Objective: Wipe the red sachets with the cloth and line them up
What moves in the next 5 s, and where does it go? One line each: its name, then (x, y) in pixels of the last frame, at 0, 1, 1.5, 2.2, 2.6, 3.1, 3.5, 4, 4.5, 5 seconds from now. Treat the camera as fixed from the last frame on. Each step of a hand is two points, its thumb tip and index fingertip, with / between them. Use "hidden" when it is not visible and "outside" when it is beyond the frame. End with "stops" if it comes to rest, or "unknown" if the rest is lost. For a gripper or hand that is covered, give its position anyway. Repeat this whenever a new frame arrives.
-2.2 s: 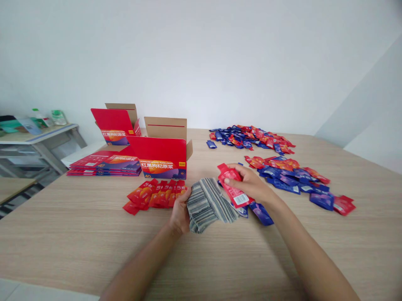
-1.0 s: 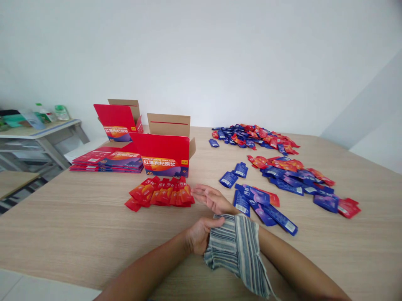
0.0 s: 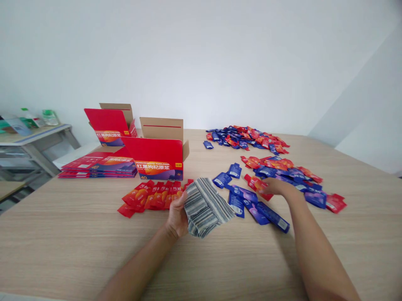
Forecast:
striped gray cloth: (206, 207) (196, 202) (195, 203) (188, 195) (191, 197) (195, 195) (198, 208) (189, 202) (190, 199) (189, 207)
red sachet: (258, 186) (206, 181) (205, 180) (201, 194) (202, 188) (214, 183) (202, 183) (196, 198) (198, 202) (192, 201)
left hand: (187, 192)/(203, 193) (191, 191)/(200, 184) (193, 192)/(202, 186) (181, 184)/(194, 179) (182, 184)/(196, 179) (180, 184)/(193, 181) (195, 193)/(205, 188) (184, 186)/(198, 183) (181, 184)/(194, 183) (187, 187)/(199, 186)
right hand: (259, 189)/(261, 187) (210, 185)/(209, 169) (201, 196)/(199, 178) (190, 223)/(195, 184) (202, 219)/(201, 179) (254, 169)/(213, 169) (204, 196)/(201, 178) (195, 223)/(192, 189) (207, 209)/(195, 190) (199, 211)/(189, 192)

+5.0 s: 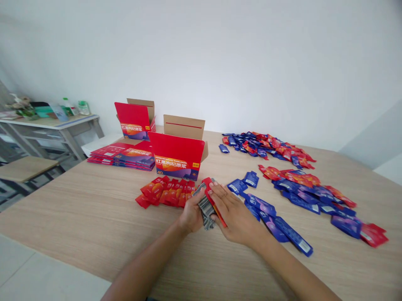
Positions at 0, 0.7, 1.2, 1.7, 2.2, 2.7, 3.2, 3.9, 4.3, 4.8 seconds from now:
striped gray cloth: (205, 208) (207, 204) (211, 193) (214, 195) (207, 203) (205, 202) (206, 209) (204, 201) (211, 211) (210, 212)
red sachet: (214, 202) (221, 214) (218, 224) (233, 225) (214, 195) (216, 211) (220, 217) (215, 216) (225, 206) (222, 204)
left hand: (204, 188)/(217, 188) (201, 185)/(217, 190) (198, 183)/(215, 185) (198, 183)/(212, 182) (202, 184)/(214, 182) (207, 188)/(218, 188) (205, 187)/(223, 193) (204, 184)/(219, 187) (213, 193)/(225, 195) (209, 190)/(221, 192)
right hand: (215, 214)/(207, 193) (223, 227)/(208, 206) (220, 241)/(206, 212) (239, 212)/(230, 217) (225, 196)/(216, 183) (208, 219)/(211, 191) (213, 228)/(213, 197) (213, 204)/(209, 194) (225, 192)/(220, 184) (217, 200)/(213, 188)

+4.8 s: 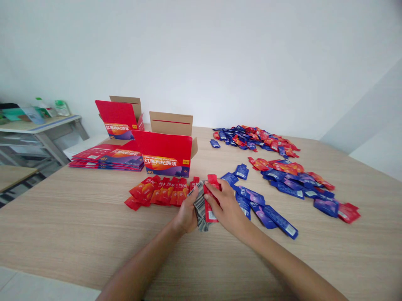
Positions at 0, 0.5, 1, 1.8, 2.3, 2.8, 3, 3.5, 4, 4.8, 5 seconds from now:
striped gray cloth: (200, 208) (212, 214) (216, 216) (213, 211) (205, 208) (202, 193) (206, 196) (202, 188) (201, 204) (202, 209) (193, 199)
red sachet: (212, 199) (221, 191) (224, 186) (222, 187) (212, 192) (193, 191) (193, 192) (199, 205) (212, 187) (204, 185) (201, 196)
left hand: (199, 187)/(212, 187) (209, 195)/(220, 193) (211, 196)/(223, 192) (201, 189)/(218, 191) (197, 186)/(213, 184) (187, 182)/(200, 181) (193, 189)/(205, 185) (182, 179)/(200, 178) (190, 182)/(210, 183) (191, 184)/(211, 183) (184, 181)/(204, 181)
right hand: (208, 195)/(203, 184) (217, 184)/(213, 178) (222, 181)/(218, 172) (222, 180)/(217, 171) (210, 197)/(209, 180) (205, 206)/(197, 189) (205, 207)/(198, 190) (212, 207)/(198, 200) (220, 186)/(214, 175) (206, 201)/(205, 178) (194, 221)/(201, 184)

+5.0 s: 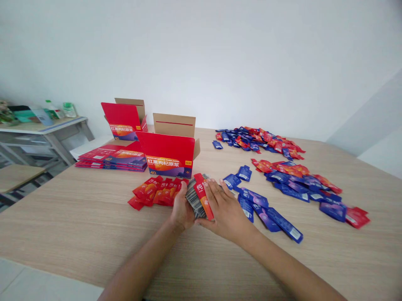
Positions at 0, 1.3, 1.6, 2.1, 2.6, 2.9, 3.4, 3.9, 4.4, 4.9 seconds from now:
striped gray cloth: (195, 200) (235, 251) (234, 251) (229, 239) (230, 236) (229, 235) (229, 237) (230, 239) (232, 237) (230, 225)
pile of red and blue sachets: (298, 181) (298, 181) (298, 181) (298, 181) (300, 178) (298, 179) (296, 180) (296, 190) (294, 191) (288, 186)
left hand: (186, 182)/(206, 182) (221, 211)/(234, 232) (221, 212)/(231, 229) (218, 210)/(227, 223) (220, 210)/(227, 222) (221, 211)/(228, 223) (222, 212)/(228, 223) (224, 212)/(230, 223) (228, 210)/(233, 221) (229, 210)/(232, 221)
right hand: (196, 222)/(203, 185) (198, 206)/(198, 187) (201, 208)/(195, 194) (224, 190)/(219, 183) (280, 174)/(293, 168) (277, 177)/(287, 173) (269, 184)/(276, 178) (264, 200)/(271, 191) (265, 197)/(268, 193) (265, 163)/(268, 158)

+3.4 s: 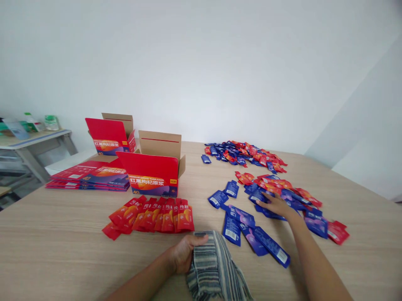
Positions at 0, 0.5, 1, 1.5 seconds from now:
striped gray cloth: (215, 268) (216, 270) (219, 267) (216, 252)
pile of red and blue sachets: (280, 196) (280, 208) (279, 209) (273, 204)
left hand: (208, 237)/(214, 250) (210, 237)/(216, 250) (215, 233)/(220, 247) (215, 234)/(219, 246)
right hand: (256, 201)/(263, 194) (252, 219)/(258, 207) (253, 216)/(256, 210) (251, 180)/(254, 174)

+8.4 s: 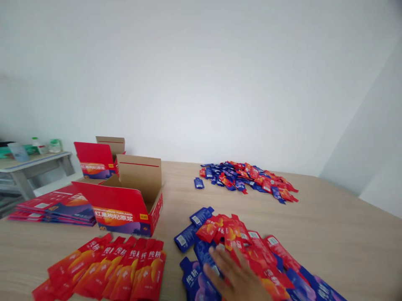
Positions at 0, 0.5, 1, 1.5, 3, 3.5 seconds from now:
striped gray cloth: hidden outside outside outside outside (161, 296)
pile of red and blue sachets: (248, 255) (210, 257) (207, 263) (213, 279) outside outside
red sachet: hidden hidden hidden hidden (226, 287) (167, 241)
right hand: outside/(202, 271) (203, 292)/(191, 270) (203, 281)/(195, 262) (203, 275)/(194, 261) (223, 262)/(230, 251) (176, 233)/(189, 238)

